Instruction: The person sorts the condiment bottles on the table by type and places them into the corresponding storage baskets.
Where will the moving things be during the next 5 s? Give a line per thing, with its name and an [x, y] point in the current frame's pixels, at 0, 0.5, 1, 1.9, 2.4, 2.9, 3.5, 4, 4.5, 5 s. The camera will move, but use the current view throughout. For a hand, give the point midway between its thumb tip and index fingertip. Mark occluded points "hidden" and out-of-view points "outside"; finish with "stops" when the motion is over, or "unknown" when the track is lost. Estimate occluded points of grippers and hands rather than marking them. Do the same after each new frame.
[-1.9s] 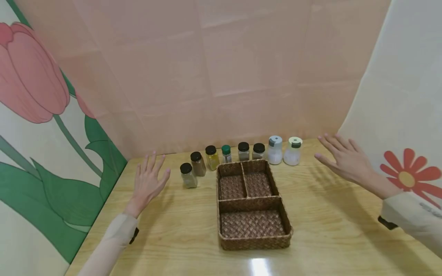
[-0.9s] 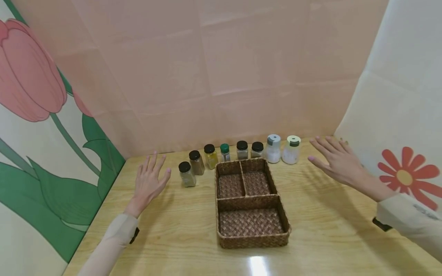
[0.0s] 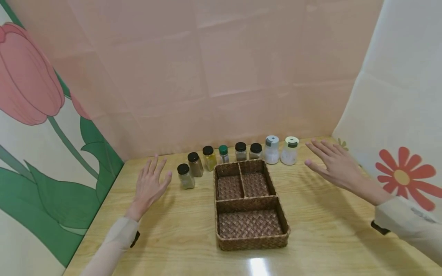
right hand: [319, 154] [313, 159] [308, 163] [296, 169] [289, 176] [284, 183] [282, 186] stops

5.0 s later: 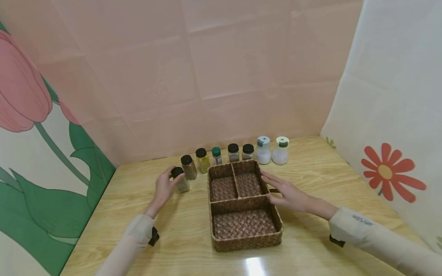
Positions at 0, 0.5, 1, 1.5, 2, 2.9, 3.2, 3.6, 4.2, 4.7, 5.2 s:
black-capped jar of pale green spice: [180, 179] [180, 181] [182, 178] [185, 173] [187, 171] [198, 163] [204, 161] [212, 161] [217, 165] [219, 169] [221, 171]
left hand: [192, 170] [192, 171] [194, 167] [196, 164] [199, 159] [211, 151] [216, 149] [226, 150] [231, 154] [232, 157] [235, 161]

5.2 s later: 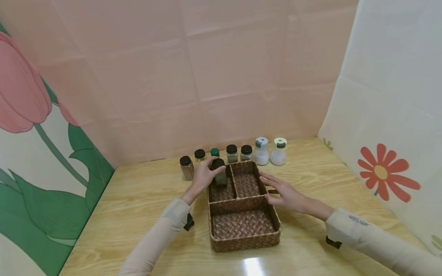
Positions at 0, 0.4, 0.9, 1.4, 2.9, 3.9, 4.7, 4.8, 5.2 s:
left hand: [234, 162] [234, 163] [235, 165] [235, 164] [225, 159] [211, 156] [200, 153] stops

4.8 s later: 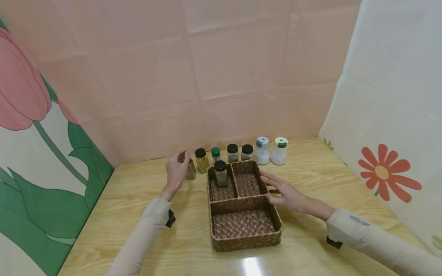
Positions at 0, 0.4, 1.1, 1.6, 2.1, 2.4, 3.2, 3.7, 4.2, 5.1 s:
left hand: [200, 152] [199, 153] [199, 155] [199, 157] [199, 159] [199, 160] [200, 160] [199, 159] [199, 157] [209, 153]

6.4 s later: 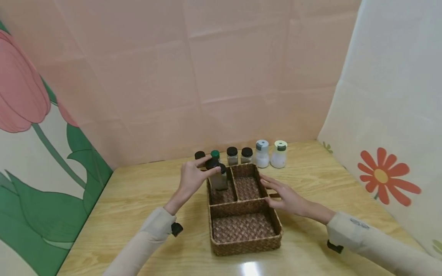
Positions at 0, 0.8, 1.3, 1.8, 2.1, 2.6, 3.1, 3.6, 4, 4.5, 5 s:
black-capped jar of brown spice: [215, 175] [221, 182] [222, 185] [222, 187] stops
left hand: [228, 163] [236, 169] [236, 173] [235, 176] [235, 178] [236, 178] [236, 179] [234, 177] [232, 175] [229, 173] [224, 168]

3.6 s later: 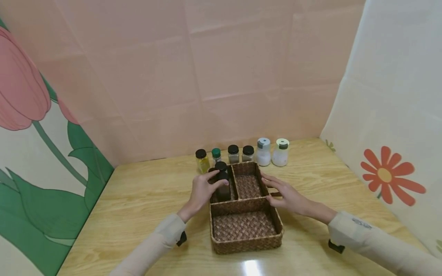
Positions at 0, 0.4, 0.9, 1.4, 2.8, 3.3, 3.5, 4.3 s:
left hand: [235, 175] [233, 173] [230, 172] [224, 166] [215, 159] [213, 155] [213, 154] [215, 152]

